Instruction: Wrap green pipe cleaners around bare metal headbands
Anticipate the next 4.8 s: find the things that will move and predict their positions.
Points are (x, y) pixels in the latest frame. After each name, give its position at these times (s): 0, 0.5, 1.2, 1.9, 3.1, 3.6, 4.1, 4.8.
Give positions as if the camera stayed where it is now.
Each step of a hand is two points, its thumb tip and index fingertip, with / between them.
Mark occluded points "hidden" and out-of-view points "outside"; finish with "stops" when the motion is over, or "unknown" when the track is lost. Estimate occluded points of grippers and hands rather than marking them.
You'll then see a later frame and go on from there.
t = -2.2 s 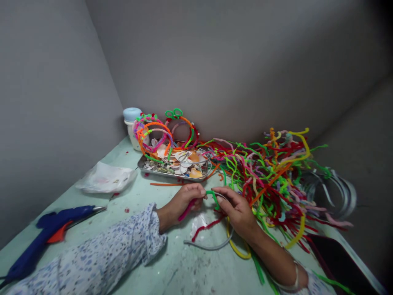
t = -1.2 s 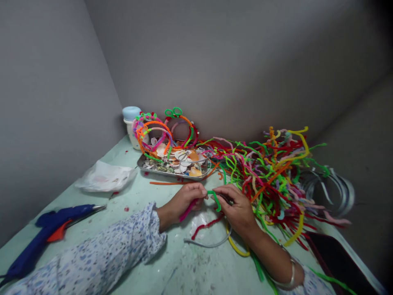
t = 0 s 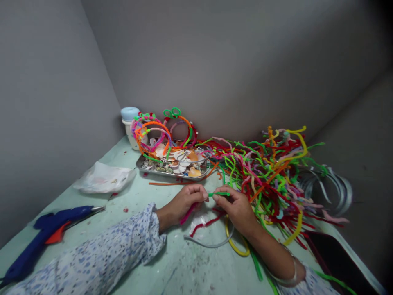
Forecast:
green pipe cleaner: (217, 194) (217, 193) (213, 185) (214, 189) (214, 189) (213, 190) stops
left hand: (209, 197)/(205, 200) (210, 196)/(205, 200) (204, 189)/(200, 195) (207, 192)/(203, 197) stops
right hand: (213, 195)/(213, 197) (214, 193)/(214, 197) (216, 193)/(219, 190) (217, 194)/(213, 190) (218, 193)/(216, 192) (218, 193)/(215, 190) (217, 192)/(215, 192) (217, 189)/(214, 194)

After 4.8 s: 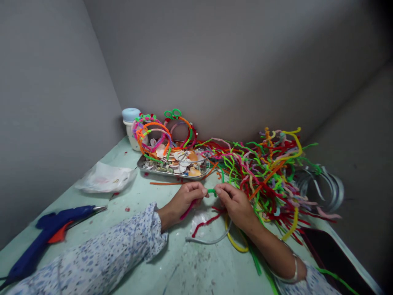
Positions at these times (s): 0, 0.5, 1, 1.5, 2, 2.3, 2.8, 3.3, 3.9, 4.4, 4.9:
right hand: (217, 188)/(213, 193) (216, 188)/(215, 194) (216, 189)/(218, 200) (217, 190)/(220, 200) (217, 189)/(219, 199) (219, 192)/(213, 184) (220, 194)/(213, 189) (222, 197)/(213, 190) (217, 195)/(212, 192) stops

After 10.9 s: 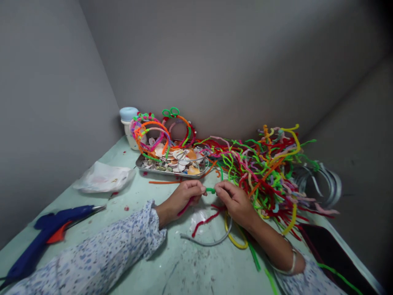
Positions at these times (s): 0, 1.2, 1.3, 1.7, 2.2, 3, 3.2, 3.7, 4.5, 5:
right hand: (217, 188)/(215, 194) (215, 187)/(220, 199) (215, 187)/(219, 199) (216, 189)/(222, 199) (217, 189)/(213, 186) (217, 191)/(212, 187) (218, 190)/(212, 187) (218, 194)/(212, 190) (218, 192)/(215, 192) (218, 191)/(218, 191)

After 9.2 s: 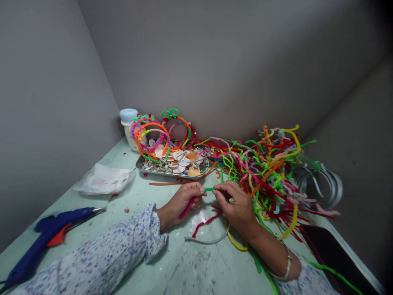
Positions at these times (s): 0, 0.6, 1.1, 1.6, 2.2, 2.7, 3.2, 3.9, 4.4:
right hand: (217, 191)/(214, 190) (214, 190)/(213, 194) (215, 187)/(216, 197) (216, 190)/(220, 199) (217, 193)/(213, 188) (216, 193)/(211, 188) (215, 190)/(217, 194) (217, 188)/(217, 182) (219, 189)/(215, 188)

